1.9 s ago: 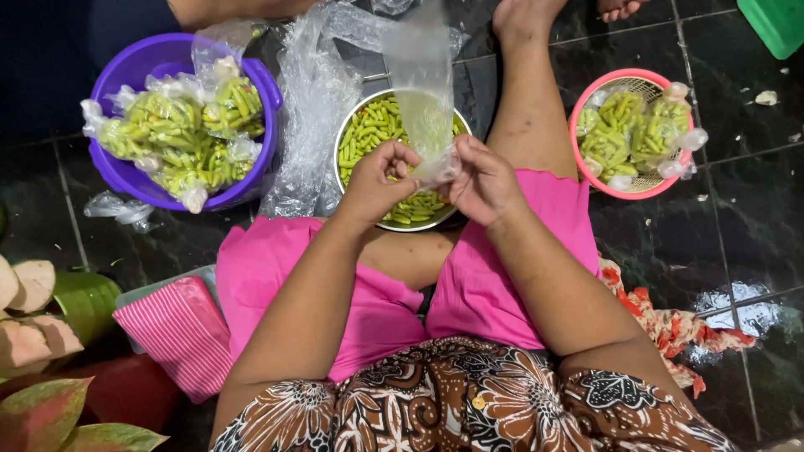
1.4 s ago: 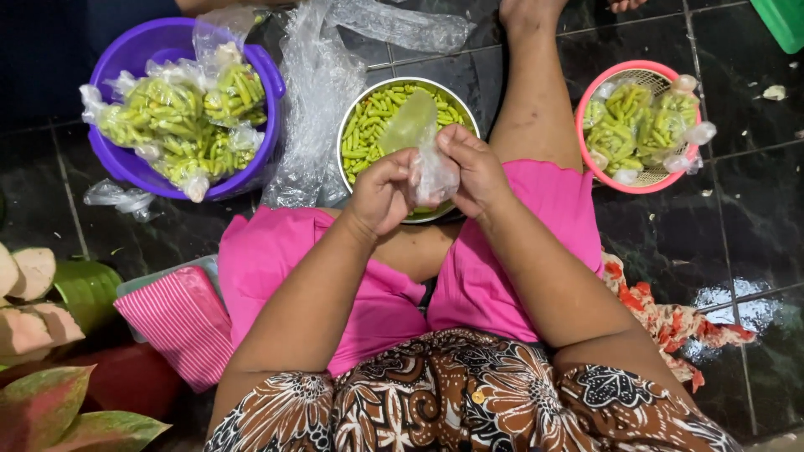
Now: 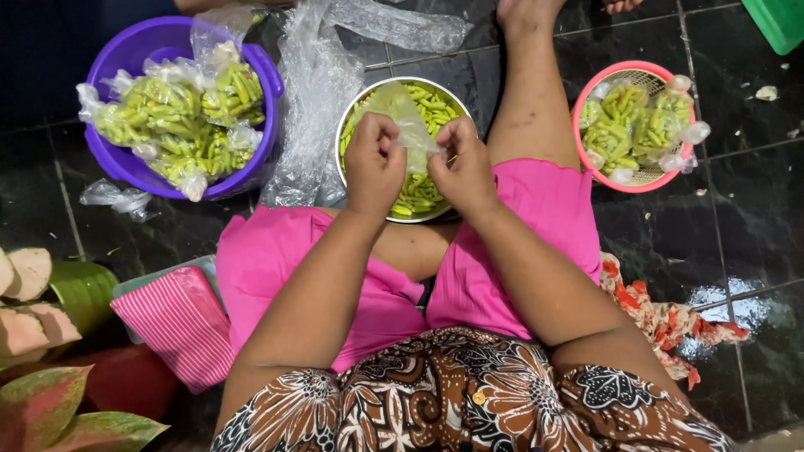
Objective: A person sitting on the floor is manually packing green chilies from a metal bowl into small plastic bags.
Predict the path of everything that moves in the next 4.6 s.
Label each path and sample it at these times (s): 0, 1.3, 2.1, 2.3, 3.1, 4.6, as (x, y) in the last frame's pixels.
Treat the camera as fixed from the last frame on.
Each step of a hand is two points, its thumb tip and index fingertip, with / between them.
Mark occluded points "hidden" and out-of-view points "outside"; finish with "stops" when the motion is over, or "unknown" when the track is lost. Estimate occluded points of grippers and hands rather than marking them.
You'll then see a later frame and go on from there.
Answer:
small clear plastic bag: (402, 128) (318, 92) (373, 114) (385, 115) (425, 137) (404, 120)
left hand: (395, 144)/(396, 137) (351, 118)/(307, 79) (400, 141)/(369, 93) (403, 150)/(381, 93) (433, 169)/(427, 123) (421, 157)/(400, 96)
right hand: (432, 154)/(443, 141) (360, 188)/(350, 154) (414, 197)/(396, 163) (417, 192)/(400, 170) (469, 102)/(477, 86) (425, 194)/(414, 158)

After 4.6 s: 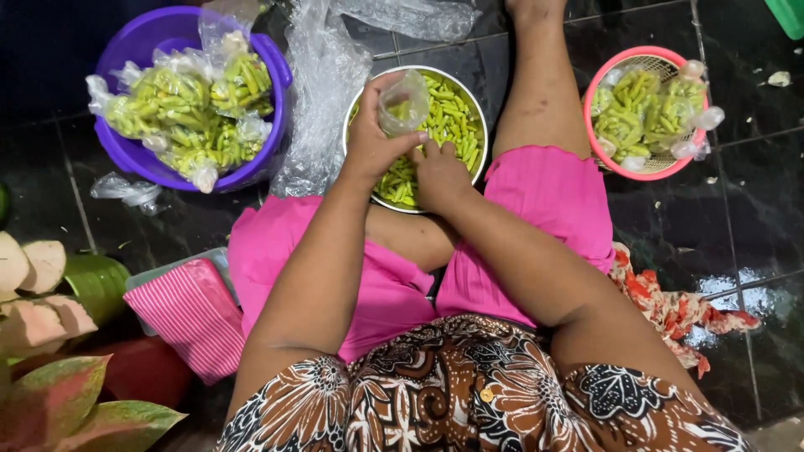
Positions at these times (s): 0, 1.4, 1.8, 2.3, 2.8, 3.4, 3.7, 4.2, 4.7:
small clear plastic bag: (403, 104) (412, 120) (419, 123) (419, 127) (419, 127) (407, 119) (404, 122) (406, 125) (391, 123)
handful of green chilies: hidden (472, 105) (443, 99) (432, 115) (456, 110) hidden hidden hidden hidden
left hand: (422, 143)/(399, 79) (398, 125)/(389, 104) (405, 125)/(400, 109) (400, 115)/(395, 117) (400, 115)/(395, 116) (385, 108)/(380, 107) (386, 124)/(382, 108) (384, 123)/(382, 115) (369, 115)/(372, 93)
right hand: (426, 182)/(414, 144) (467, 100)/(469, 72) (435, 99)/(432, 81) (440, 94)/(443, 78) (462, 96)/(458, 70) (473, 85)/(464, 67) (421, 126)/(423, 108) (426, 151)/(436, 139) (394, 176)/(411, 148)

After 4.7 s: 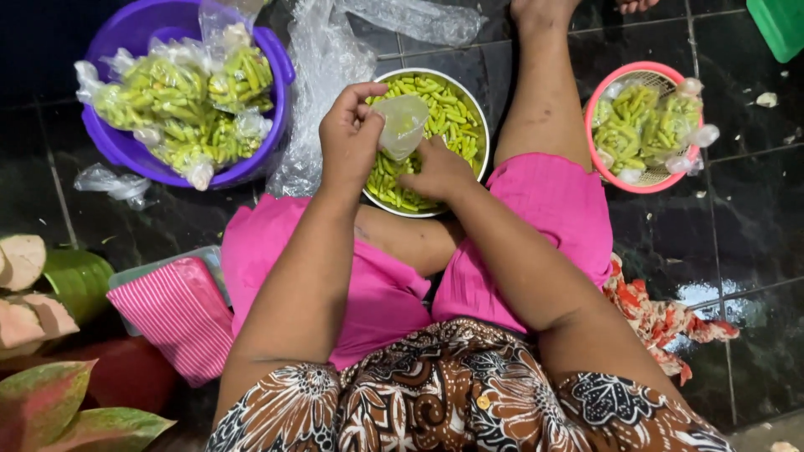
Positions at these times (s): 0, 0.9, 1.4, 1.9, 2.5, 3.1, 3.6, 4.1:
small clear plastic bag: (400, 126) (404, 135) (417, 150) (423, 145) (401, 128) (405, 133) (413, 139) (410, 143)
handful of green chilies: hidden (430, 143) (442, 123) hidden hidden hidden hidden hidden
handful of green chilies: hidden hidden hidden hidden hidden hidden (475, 114) (428, 119)
left hand: (378, 116)/(382, 95) (389, 109)/(389, 109) (410, 122)/(412, 125) (406, 119)/(412, 123) (384, 101)/(387, 103) (388, 107)/(391, 108) (401, 115)/(402, 115) (401, 115)/(402, 117)
right hand: (398, 179)/(416, 151) (412, 156)/(420, 139) (428, 137)/(435, 119) (438, 133)/(425, 114) (399, 202)/(415, 165) (415, 193)/(415, 157) (454, 133)/(469, 108) (416, 137)/(413, 109)

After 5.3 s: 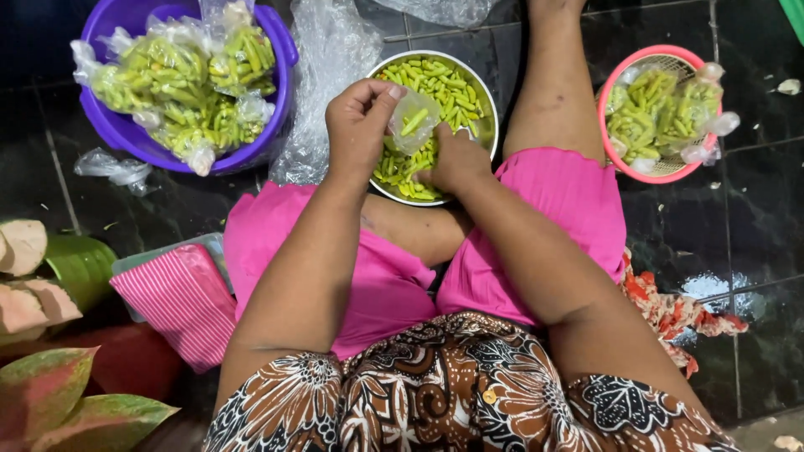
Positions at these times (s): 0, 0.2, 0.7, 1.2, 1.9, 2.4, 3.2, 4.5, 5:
small clear plastic bag: (412, 121) (408, 120) (407, 122) (411, 136) (413, 122) (409, 127) (504, 127) (409, 160) (426, 126)
handful of green chilies: hidden hidden (471, 113) (415, 114) hidden hidden hidden hidden hidden
left hand: (397, 93)/(400, 96) (394, 93)/(397, 96) (399, 97)/(402, 94) (406, 101)/(413, 98) (398, 94)/(403, 95) (398, 98)/(402, 92) (462, 186)/(470, 154) (394, 107)/(400, 110) (407, 115)/(412, 107)
right hand: (421, 182)/(444, 131) (413, 181)/(440, 135) (456, 121)/(464, 107) (428, 115)/(429, 97) (452, 89)/(443, 76) (451, 99)/(451, 97) (571, 37)/(551, 45) (424, 148)/(410, 142) (397, 149)/(415, 130)

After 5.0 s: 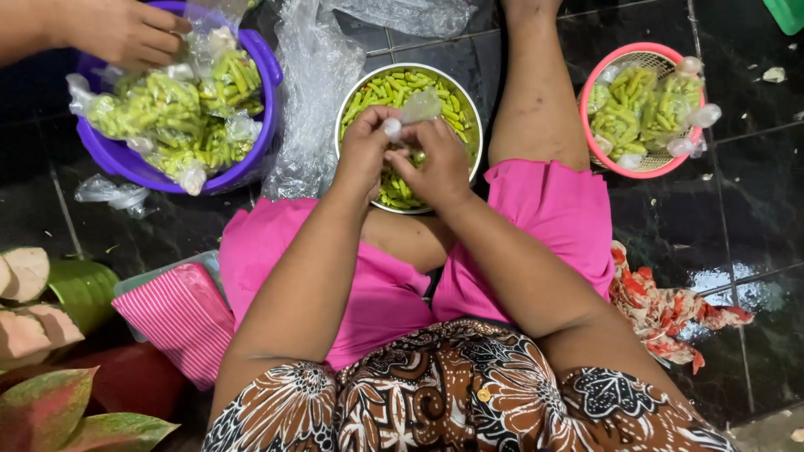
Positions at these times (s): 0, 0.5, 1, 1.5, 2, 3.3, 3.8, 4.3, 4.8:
small clear plastic bag: (404, 132) (428, 134) (432, 146) (710, 69) (662, 84) stops
small clear plastic bag: hidden hidden hidden hidden hidden (355, 64) (465, 70) (427, 94) (390, 108)
left hand: (394, 124)/(398, 115) (427, 134)/(424, 138) (422, 130)/(415, 114) (506, 211)/(511, 189) (471, 201)/(467, 105) (335, 111)/(344, 103) (377, 131)/(376, 122) (389, 115)/(378, 98) (382, 109)/(374, 104)
right hand: (385, 157)/(402, 137) (443, 131)/(443, 131) (432, 135)/(432, 133) (708, 84)/(719, 63) (498, 147)/(484, 140) (402, 136)/(396, 108) (514, 53)/(513, 45) (432, 111)/(432, 86) (405, 157)/(400, 116)

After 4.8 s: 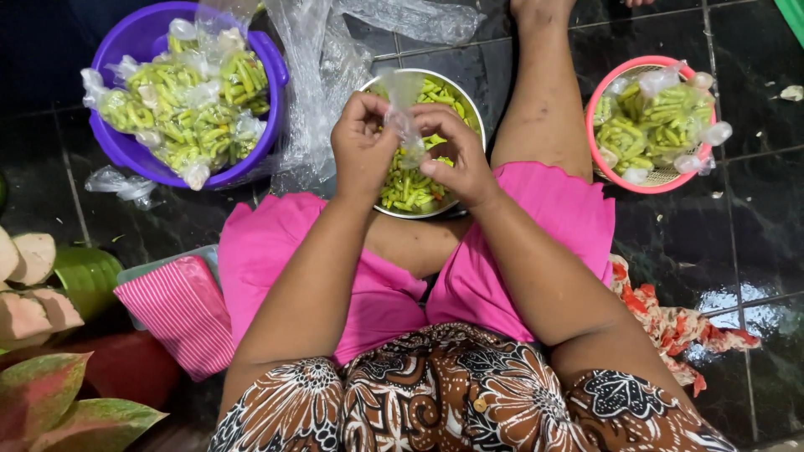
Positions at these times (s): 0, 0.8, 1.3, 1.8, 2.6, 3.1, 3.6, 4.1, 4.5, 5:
small clear plastic bag: (403, 119) (455, 91) (389, 114) (403, 120) (408, 100) (421, 141) (334, 79) (362, 95) (368, 98) (381, 103)
left hand: (396, 120)/(388, 115) (416, 146)/(427, 143) (377, 118)/(387, 121) (384, 109)/(392, 108) (399, 134)/(403, 118) (421, 194)/(422, 90) (375, 118)/(334, 51) (391, 135)/(366, 72) (391, 136)/(364, 71) (399, 144)/(385, 87)
right hand: (416, 167)/(413, 127) (471, 126)/(466, 137) (440, 143)/(446, 118) (443, 125)/(442, 127) (429, 138)/(445, 110) (453, 132)/(457, 123) (403, 153)/(418, 103) (413, 188)/(408, 155) (407, 192)/(406, 149) (426, 155)/(427, 144)

